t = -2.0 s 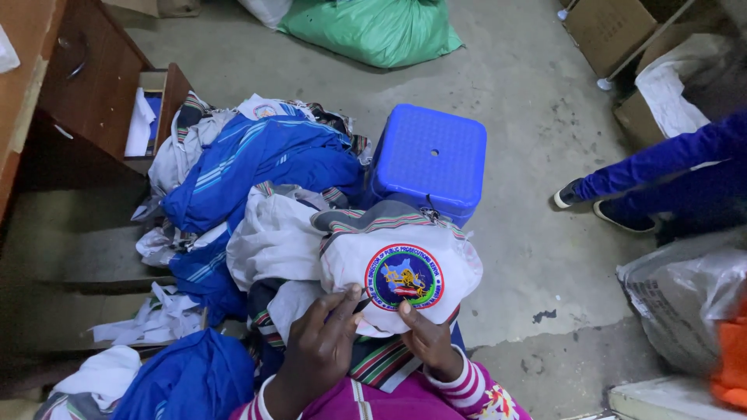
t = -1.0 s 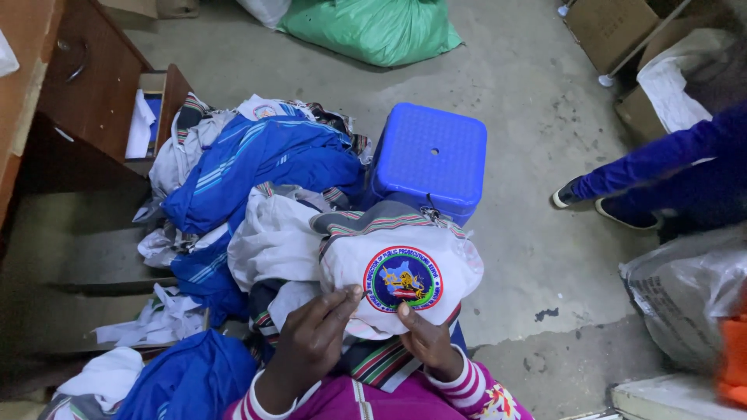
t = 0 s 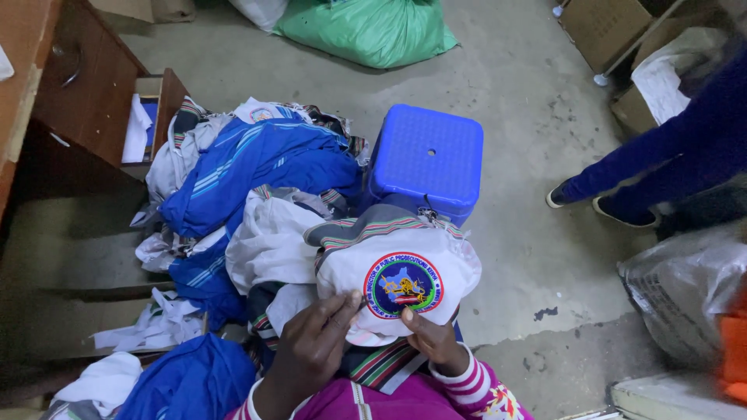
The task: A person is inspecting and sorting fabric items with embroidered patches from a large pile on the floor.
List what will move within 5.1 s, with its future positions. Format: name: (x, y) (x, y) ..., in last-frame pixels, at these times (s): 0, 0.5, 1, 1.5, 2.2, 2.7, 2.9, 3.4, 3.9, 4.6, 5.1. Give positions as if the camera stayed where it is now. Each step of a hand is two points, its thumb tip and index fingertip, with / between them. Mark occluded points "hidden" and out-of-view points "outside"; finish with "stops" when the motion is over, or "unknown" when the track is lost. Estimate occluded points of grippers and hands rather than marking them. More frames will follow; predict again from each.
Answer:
left hand: (342, 318)/(359, 296) (349, 320)/(357, 290) (353, 317)/(357, 289) (341, 316)/(362, 298) (351, 317)/(354, 290) (354, 321)/(361, 294) stops
right hand: (404, 307)/(403, 270) (399, 321)/(401, 303) (401, 313)/(401, 276) (404, 315)/(401, 288) (399, 321)/(396, 278) (413, 321)/(402, 285) (412, 321)/(400, 288) (414, 325)/(408, 306) (416, 331)/(418, 324) (411, 324)/(403, 289) (413, 323)/(403, 290)

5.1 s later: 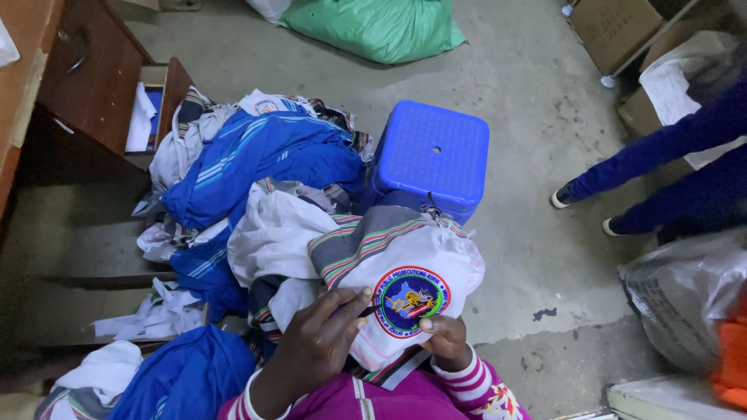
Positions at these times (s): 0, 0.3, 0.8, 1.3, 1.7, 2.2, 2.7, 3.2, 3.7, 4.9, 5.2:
small black thread snips: (368, 312) (368, 311) (368, 308) (370, 301) (366, 303) (373, 295) (372, 295) (371, 296) (371, 296) (372, 289) (372, 289)
left hand: (360, 322)/(370, 292) (361, 321)/(371, 292) (361, 317)/(372, 292) (350, 309)/(366, 293) (351, 313)/(369, 296) (360, 305)/(375, 280) (362, 301)/(376, 278) (362, 300)/(376, 279) (363, 301)/(377, 279) (346, 295)/(374, 282) (346, 296)/(374, 282)
right hand: (418, 320)/(409, 287) (417, 320)/(412, 289) (419, 317)/(402, 282) (416, 319)/(408, 293) (422, 331)/(422, 321) (412, 326)/(397, 283) (418, 320)/(392, 283) (419, 320)/(394, 282) (419, 320)/(395, 282) (419, 317)/(401, 287) (416, 321)/(404, 290)

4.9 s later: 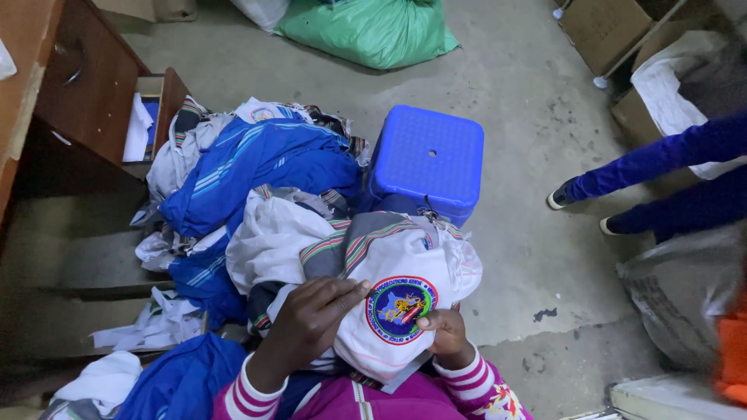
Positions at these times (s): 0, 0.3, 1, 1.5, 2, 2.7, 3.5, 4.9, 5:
small black thread snips: (366, 294) (367, 294) (361, 298) (374, 306) (389, 315) (389, 311) stops
left hand: (341, 301)/(369, 287) (341, 301)/(369, 287) (355, 305)/(365, 281) (371, 317)/(374, 288) (388, 324)/(385, 297) (388, 323)/(387, 293) stops
right hand: (415, 321)/(396, 291) (412, 325)/(400, 294) (427, 327)/(416, 309) (418, 314)/(423, 285) (411, 299)/(404, 263) (403, 315)/(410, 295) stops

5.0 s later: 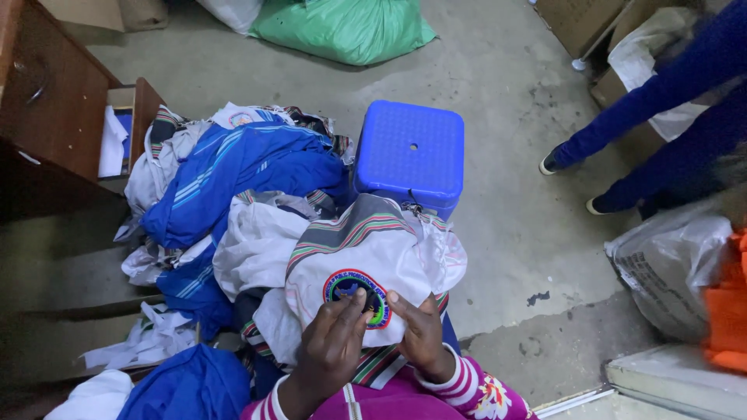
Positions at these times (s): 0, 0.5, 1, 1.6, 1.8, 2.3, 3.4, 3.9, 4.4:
white cloth with grey striped border and round patch: (364, 271) (364, 270) (369, 269) (369, 271) (382, 272) (391, 276) (340, 299) (347, 266) (387, 277)
blue cloth with light stripes and round patch: (243, 170) (243, 170) (243, 170) (243, 170) (243, 170) (243, 170) (243, 170) (259, 167) (272, 232)
small black thread snips: (368, 304) (318, 281) hidden hidden hidden (259, 235) hidden hidden hidden
left hand: (366, 314)/(360, 292) (326, 291)/(327, 263) (354, 309)/(363, 274) (363, 329)/(378, 302) (364, 346)/(384, 328) (270, 243)/(265, 247) (199, 282)/(208, 287) (223, 201)/(209, 197) (244, 312)/(230, 305)
right hand: (383, 312)/(389, 291) (385, 301)/(398, 274) (398, 281)/(399, 263) (402, 263)/(382, 252) (431, 279)/(426, 258) (452, 274)/(460, 278) (306, 312)/(285, 290) (289, 278)/(279, 277) (289, 177)/(283, 167)

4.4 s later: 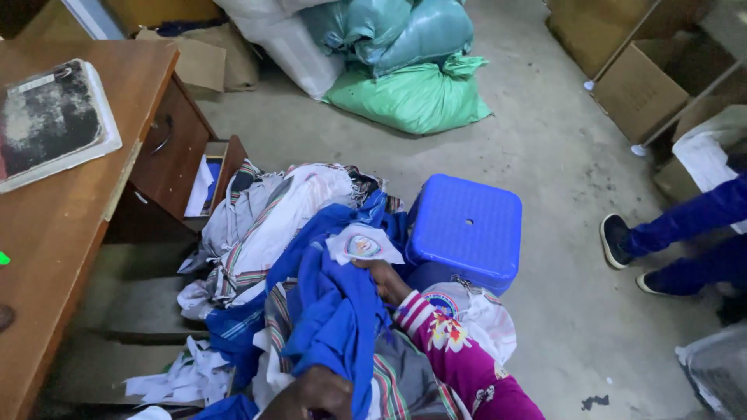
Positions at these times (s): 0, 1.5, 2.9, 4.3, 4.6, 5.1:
blue cloth with light stripes and round patch: (333, 297) (358, 349) (377, 314) (383, 341) (388, 334) (387, 341)
left hand: (317, 392)/(303, 380) (383, 386)/(412, 381) (263, 402)/(281, 373) outside/(434, 394) (360, 407)/(385, 359) outside/(399, 378)
right hand: (360, 250)/(353, 237) outside (495, 297)/(485, 282) (459, 373)/(410, 360) (462, 365)/(434, 343) (424, 415)/(427, 388)

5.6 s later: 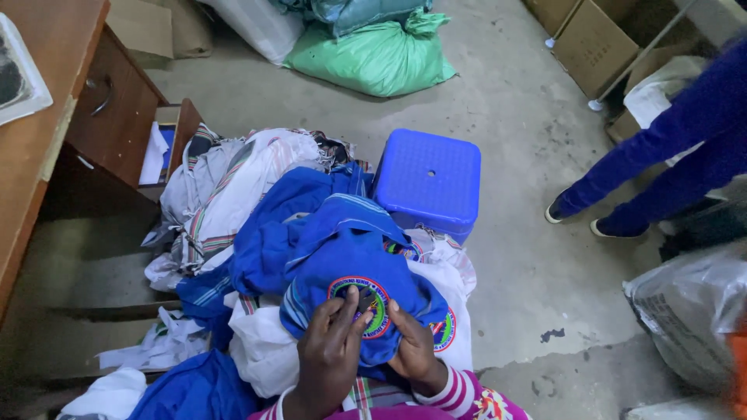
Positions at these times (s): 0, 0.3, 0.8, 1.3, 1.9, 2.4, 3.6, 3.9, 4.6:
small black thread snips: (365, 304) (367, 307) (360, 305) (371, 307) (371, 307) (370, 305) (378, 313) stops
left hand: (367, 316)/(353, 291) (371, 317)/(357, 293) (365, 314)/(350, 288) (372, 320)/(360, 294) (370, 319)/(362, 290) (372, 317)/(362, 290) (375, 325)/(372, 297) stops
right hand: (391, 318)/(383, 300) (393, 305)/(374, 295) (393, 301)/(369, 291) (397, 306)/(380, 297) (396, 312)/(388, 297) (372, 336)/(393, 301) (401, 287)/(367, 281) (400, 289)/(370, 282) (403, 289)/(374, 280)

